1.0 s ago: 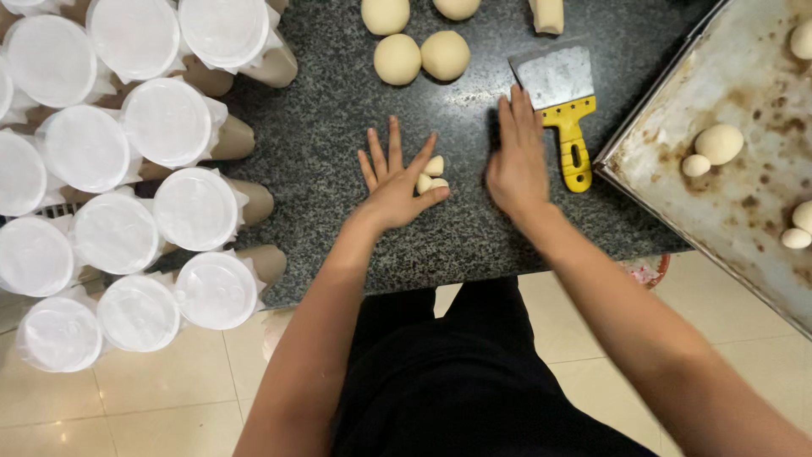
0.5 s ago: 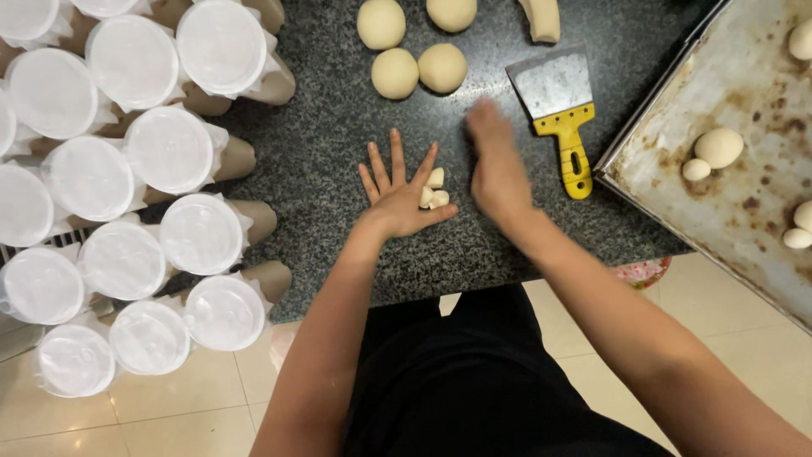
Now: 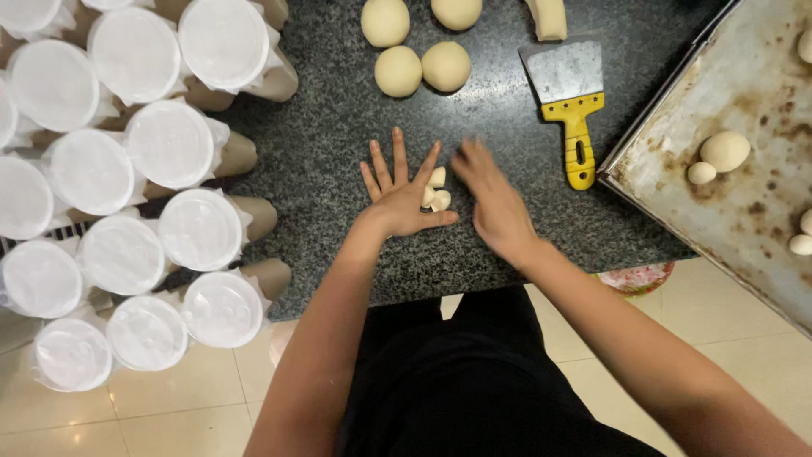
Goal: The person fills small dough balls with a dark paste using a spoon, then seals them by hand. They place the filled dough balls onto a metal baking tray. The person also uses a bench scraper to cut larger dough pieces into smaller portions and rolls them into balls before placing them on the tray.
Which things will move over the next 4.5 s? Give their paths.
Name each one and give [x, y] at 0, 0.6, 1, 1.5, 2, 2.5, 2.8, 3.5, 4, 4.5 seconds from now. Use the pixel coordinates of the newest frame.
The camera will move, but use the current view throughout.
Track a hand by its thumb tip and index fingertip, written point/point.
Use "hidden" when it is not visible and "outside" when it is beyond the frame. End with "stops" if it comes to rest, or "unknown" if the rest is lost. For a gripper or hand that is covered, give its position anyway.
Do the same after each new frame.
small round dough ball: hidden hidden hidden hidden hidden hidden hidden hidden [506, 196] [564, 201]
left hand: [457, 223]/[437, 146] [460, 223]/[436, 148] [462, 221]/[437, 146] [463, 222]/[437, 147] [464, 222]/[437, 146] [464, 220]/[438, 145] [465, 220]/[438, 145] [463, 221]/[436, 147] [463, 216]/[435, 144] [494, 191]/[445, 130]
right hand: [485, 190]/[459, 156] [515, 177]/[488, 144] [521, 194]/[494, 157] [522, 165]/[502, 126] [502, 157]/[487, 112] [493, 182]/[472, 138] [506, 152]/[497, 104] [513, 175]/[508, 130] [481, 219]/[527, 159] [559, 218]/[575, 193]

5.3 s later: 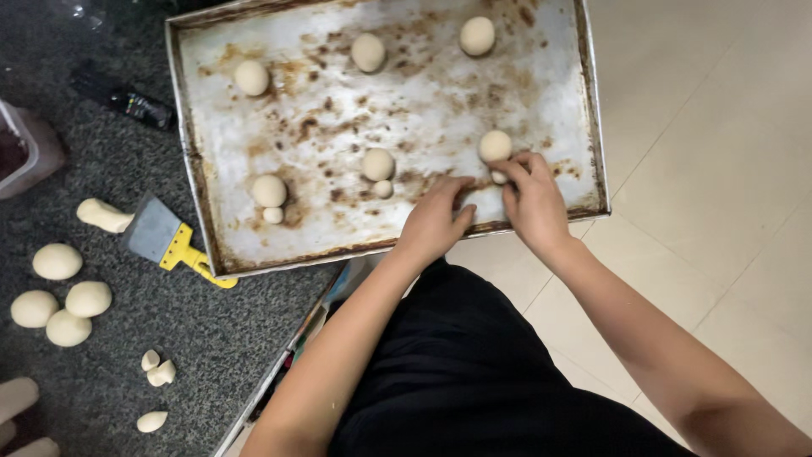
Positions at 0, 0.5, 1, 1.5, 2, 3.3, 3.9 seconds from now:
small round dough ball: [499, 176] [518, 166] [494, 152] stops
left hand: [472, 209]/[470, 181] [501, 160]/[501, 119] [458, 184]/[448, 149] [185, 365]/[158, 364] [156, 387]/[126, 379] [164, 393]/[148, 373] [156, 395]/[119, 381]
right hand: [506, 187]/[496, 164] [515, 166]/[536, 157] [499, 166]/[534, 140] [260, 315]/[250, 304] [143, 378]/[125, 375] [203, 328]/[147, 320] [193, 348]/[140, 342]

